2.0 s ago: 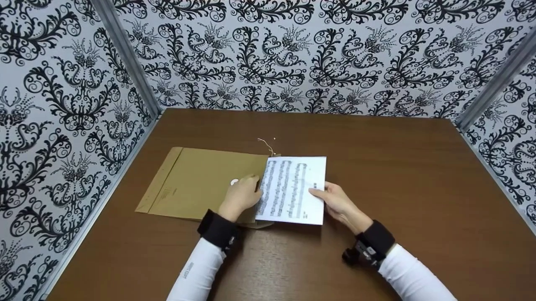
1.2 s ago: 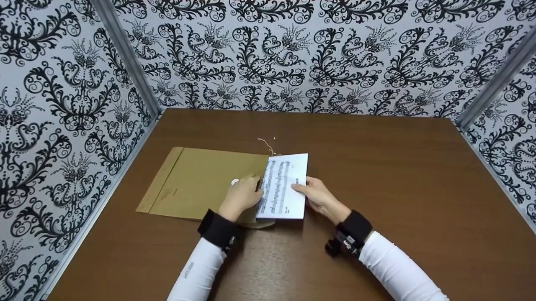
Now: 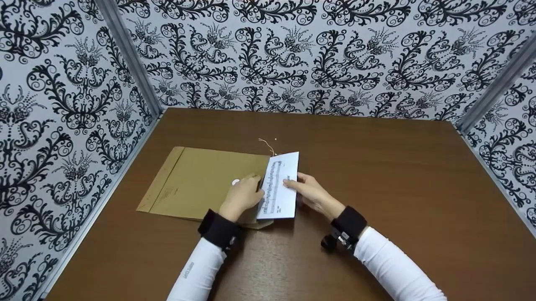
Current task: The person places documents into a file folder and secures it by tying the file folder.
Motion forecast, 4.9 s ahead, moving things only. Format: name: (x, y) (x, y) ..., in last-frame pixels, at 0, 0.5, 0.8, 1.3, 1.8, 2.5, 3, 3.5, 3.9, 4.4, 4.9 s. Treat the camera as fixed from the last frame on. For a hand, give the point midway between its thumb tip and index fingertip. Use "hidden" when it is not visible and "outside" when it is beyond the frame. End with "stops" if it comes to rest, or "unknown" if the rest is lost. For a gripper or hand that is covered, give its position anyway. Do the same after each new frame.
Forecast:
white sheet music pages: (279, 186) (278, 187) (275, 187) (273, 188) (269, 189) (266, 189) (262, 190) (260, 189) hidden hidden hidden
right hand: (286, 181) (291, 188) (286, 189) (280, 189) (274, 191) (266, 191) (261, 190) (258, 192) (254, 191) (255, 191) (265, 193)

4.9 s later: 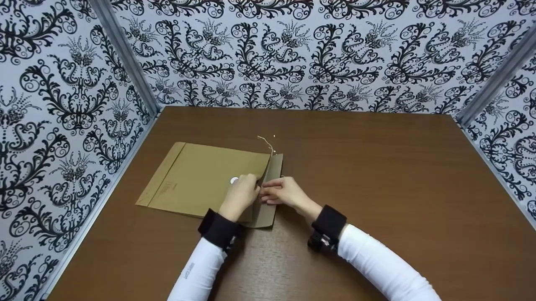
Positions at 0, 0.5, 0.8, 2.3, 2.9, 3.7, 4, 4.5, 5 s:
brown paper string-tie file folder: (211, 181) (210, 181) (210, 182) (208, 181) (208, 181) (208, 182) (208, 183) (217, 194) (249, 215)
left hand: (259, 189) (259, 194) (260, 194) (251, 181) (253, 178) (260, 167) (260, 167) (264, 168) (268, 170)
right hand: (264, 191) (276, 188) (275, 197) (257, 213) (257, 217) (257, 218) (258, 217) (276, 213) (304, 200)

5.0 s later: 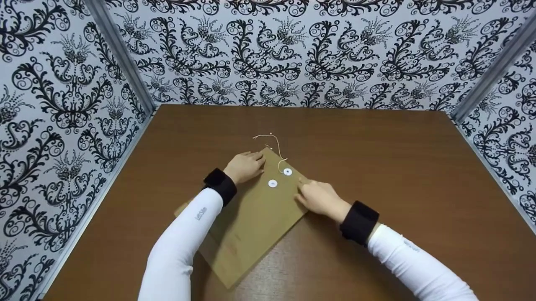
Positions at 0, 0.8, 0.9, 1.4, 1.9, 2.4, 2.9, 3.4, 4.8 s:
brown paper string-tie file folder: (246, 212) (298, 216) (303, 214) (313, 211) stops
left hand: (265, 167) (276, 175) (278, 175) (281, 175) (298, 164) (298, 165) (287, 169) (284, 184) (315, 211)
right hand: (301, 197) (316, 177) (317, 175) stops

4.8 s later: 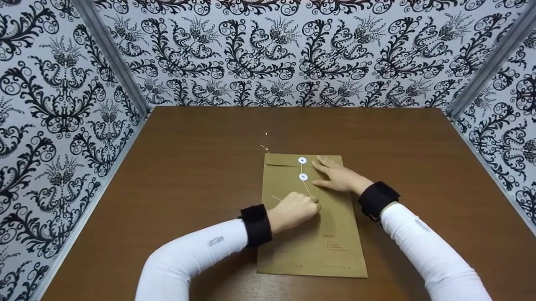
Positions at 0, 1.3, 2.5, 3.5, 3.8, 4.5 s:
left hand: (312, 212) (294, 178) (297, 175) stops
right hand: (315, 174) (315, 174) (314, 195) (318, 198) (327, 197) (334, 164)

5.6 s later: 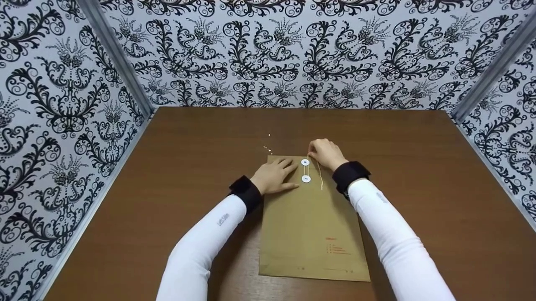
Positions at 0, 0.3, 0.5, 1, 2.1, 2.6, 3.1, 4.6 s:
left hand: (299, 177) (299, 177) (299, 177) (300, 177) (298, 174) (304, 171) (295, 169) (286, 194)
right hand: (311, 156) (306, 156) (304, 157) (309, 156) (325, 176) stops

